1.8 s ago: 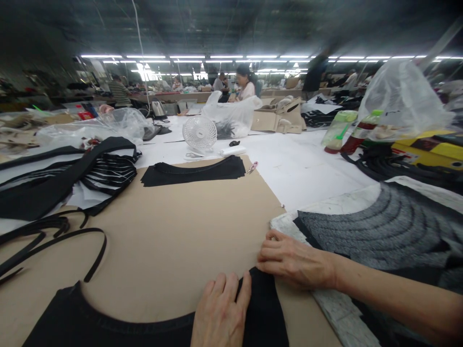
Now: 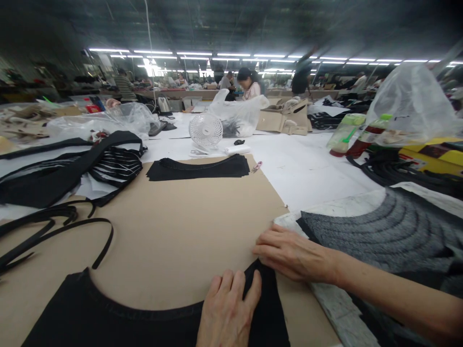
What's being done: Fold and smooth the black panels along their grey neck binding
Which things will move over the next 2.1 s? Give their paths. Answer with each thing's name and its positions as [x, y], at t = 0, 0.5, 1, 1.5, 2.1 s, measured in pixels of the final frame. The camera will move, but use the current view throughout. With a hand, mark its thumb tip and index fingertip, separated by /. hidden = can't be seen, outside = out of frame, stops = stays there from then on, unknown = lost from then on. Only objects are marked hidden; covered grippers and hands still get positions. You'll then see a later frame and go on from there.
black curved fabric panel: [159, 328] [160, 325] [175, 316] [162, 320] [146, 345]
left hand: [244, 294]/[257, 271] [240, 291]/[249, 271] [239, 290]/[250, 273] [239, 292]/[250, 273] [206, 290]/[224, 275]
right hand: [265, 258]/[257, 258] [261, 269]/[254, 269] [271, 263]/[264, 263] [284, 269]/[260, 259] [270, 289]/[239, 274]

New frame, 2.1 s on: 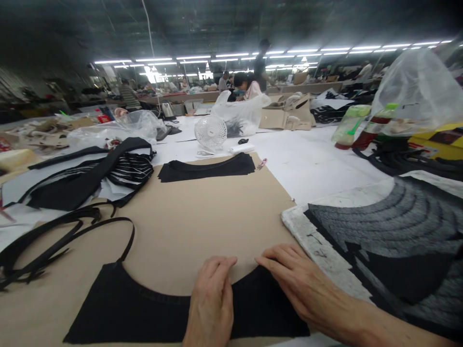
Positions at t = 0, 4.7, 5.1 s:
black curved fabric panel: [177, 318] [180, 241] [202, 167]
left hand: [225, 275]/[239, 262] [116, 224]/[110, 223] [164, 168]/[159, 157]

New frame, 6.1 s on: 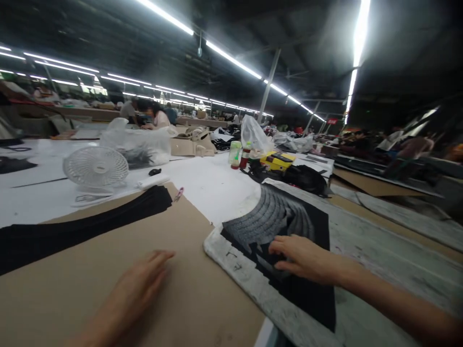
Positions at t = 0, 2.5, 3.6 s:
black curved fabric panel: [298, 270] [332, 239] outside
left hand: [165, 268]/[173, 257] [315, 264]/[283, 243] unknown
right hand: [277, 264]/[271, 258] [351, 195]/[348, 203] outside

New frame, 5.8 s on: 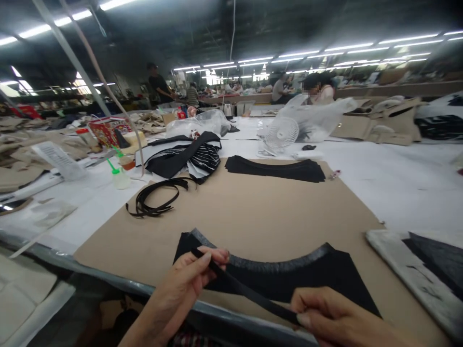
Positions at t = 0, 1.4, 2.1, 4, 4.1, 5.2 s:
thin black fabric strip: [250, 293] [273, 284] [265, 271] [265, 289] [264, 287] [262, 268]
left hand: [213, 249]/[221, 256] [259, 277]/[259, 290] [253, 263]/[253, 272] [250, 283]/[252, 292] [249, 278]/[250, 287] [248, 259]/[251, 268]
right hand: [291, 318]/[304, 334] [289, 285]/[293, 297] [278, 269]/[280, 281] unknown

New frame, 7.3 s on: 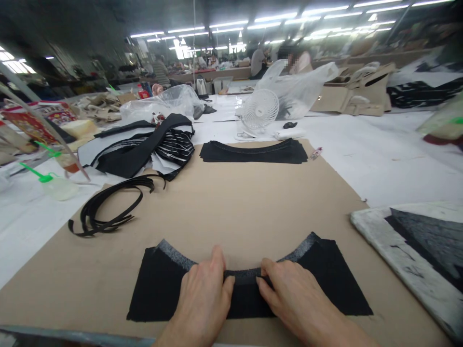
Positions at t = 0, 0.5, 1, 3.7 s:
thin black fabric strip: [245, 280] [232, 283] [230, 284] [239, 285]
left hand: [225, 276]/[225, 272] [180, 288]/[181, 269] [241, 307]/[265, 285] unknown
right hand: [265, 276]/[265, 285] [266, 274]/[269, 286] [269, 277]/[268, 286] [301, 256]/[303, 263]

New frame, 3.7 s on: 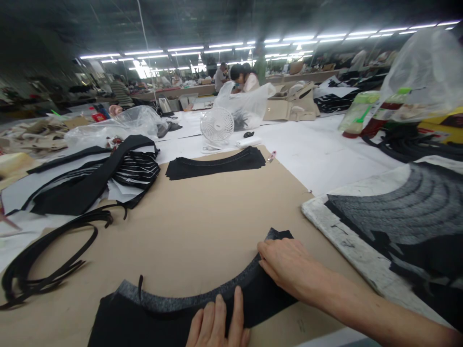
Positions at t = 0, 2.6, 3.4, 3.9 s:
thin black fabric strip: [210, 306] [216, 297] [194, 310] [193, 311]
right hand: [264, 257]/[267, 263] [275, 242]/[274, 246] [233, 314]/[204, 313] [224, 319]/[199, 314]

